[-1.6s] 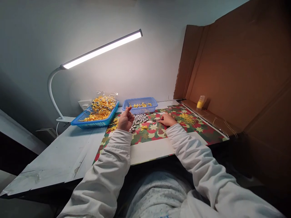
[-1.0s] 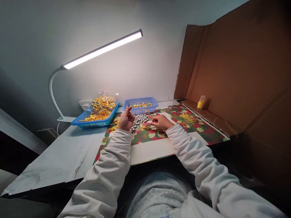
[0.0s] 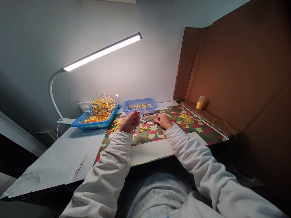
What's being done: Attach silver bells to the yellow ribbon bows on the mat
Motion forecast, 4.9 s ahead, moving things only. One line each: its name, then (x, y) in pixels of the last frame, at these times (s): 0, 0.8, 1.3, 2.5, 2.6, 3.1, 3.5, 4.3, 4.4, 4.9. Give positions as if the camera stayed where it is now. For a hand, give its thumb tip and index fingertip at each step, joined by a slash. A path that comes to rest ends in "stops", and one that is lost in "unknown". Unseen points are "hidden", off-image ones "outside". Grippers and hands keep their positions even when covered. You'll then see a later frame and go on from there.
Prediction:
yellow ribbon bow: (144, 128) (144, 126) (148, 114) (145, 117) (144, 117) (146, 117) stops
small red-handled metal tool: (156, 122) (162, 120) (162, 120) (162, 120) (162, 120) hidden hidden hidden hidden hidden
left hand: (138, 110)/(140, 115) (137, 119)/(138, 120) (149, 121)/(146, 119) (143, 117)/(143, 116) (145, 119)/(144, 118) (146, 117)/(143, 118) (146, 119)/(143, 119) (148, 119)/(147, 119) stops
right hand: (154, 121)/(157, 122) (142, 129)/(143, 128) (149, 112)/(150, 114) (145, 121)/(143, 124) (145, 122)/(143, 125) (146, 119)/(148, 120) (148, 119)/(147, 119) (148, 119)/(149, 122) stops

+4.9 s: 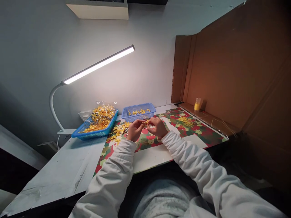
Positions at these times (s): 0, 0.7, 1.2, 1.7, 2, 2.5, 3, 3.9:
right hand: (148, 126)/(149, 127) (149, 123)/(150, 126) (154, 121)/(153, 123) (156, 125)/(159, 126) (156, 120)/(156, 120) (151, 123)/(155, 125) (150, 123)/(154, 126) (155, 120)/(158, 123)

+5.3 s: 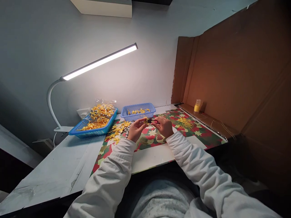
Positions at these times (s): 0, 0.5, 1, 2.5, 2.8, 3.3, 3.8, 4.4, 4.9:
yellow ribbon bow: (146, 121) (147, 120) (146, 121) (146, 123) (149, 125) (151, 125) (149, 125) (149, 125) (147, 123)
left hand: (148, 124)/(147, 119) (148, 124)/(147, 119) (147, 124)/(145, 119) (144, 124)/(144, 122) (149, 125)/(147, 123) (150, 128)/(148, 124) (148, 126)/(147, 124) (147, 125)/(145, 124) (144, 126)/(143, 125)
right hand: (150, 123)/(153, 122) (150, 124)/(153, 122) (153, 120)/(157, 121) (156, 124)/(158, 124) (151, 124)/(149, 121) (153, 122)/(153, 124) (153, 122)/(154, 126) (151, 124)/(154, 128) (152, 121)/(154, 125)

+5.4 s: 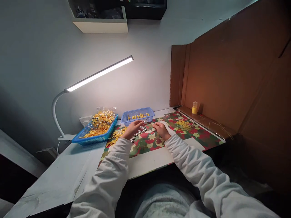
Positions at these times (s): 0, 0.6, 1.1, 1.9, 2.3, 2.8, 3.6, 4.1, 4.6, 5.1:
left hand: (144, 121)/(143, 121) (136, 132)/(134, 135) (144, 138)/(146, 140) (142, 130)/(142, 132) (142, 131)/(142, 133) (143, 132)/(143, 135) (142, 131)/(143, 131) (146, 135)/(146, 135) (147, 138)/(146, 137) (145, 133)/(145, 130)

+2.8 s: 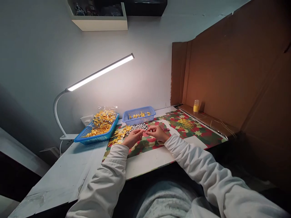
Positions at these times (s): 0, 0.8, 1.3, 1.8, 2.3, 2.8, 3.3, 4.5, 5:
left hand: (145, 131)/(145, 133) (144, 130)/(145, 130) (148, 133)/(147, 134) (149, 137)/(148, 136) (147, 131)/(147, 129) (145, 130)/(146, 129) (147, 132)/(147, 135) (145, 133)/(144, 138) (145, 132)/(144, 136)

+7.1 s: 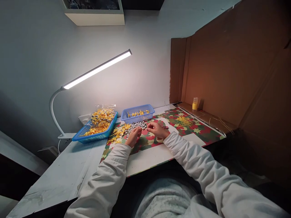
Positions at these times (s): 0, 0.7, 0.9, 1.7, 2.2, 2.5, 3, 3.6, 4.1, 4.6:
small red-handled metal tool: (164, 127) (164, 127) (164, 127) (164, 127) (164, 127) (164, 127) (164, 127) (164, 127) (164, 127) (156, 127)
left hand: (142, 128)/(139, 133) (142, 128)/(140, 132) (144, 129)/(141, 133) (142, 128)/(140, 132) (138, 127)/(137, 131) (136, 127)/(135, 130) (135, 126)/(133, 130) (143, 130)/(141, 133) (146, 129)/(146, 132) (140, 126)/(136, 131)
right hand: (146, 129)/(147, 130) (150, 127)/(150, 131) (147, 128)/(146, 132) (147, 131)/(147, 135) (147, 131)/(147, 135) (147, 132)/(147, 136) (148, 131)/(148, 136) (148, 131)/(148, 136) (149, 130)/(150, 135) (152, 124)/(153, 129)

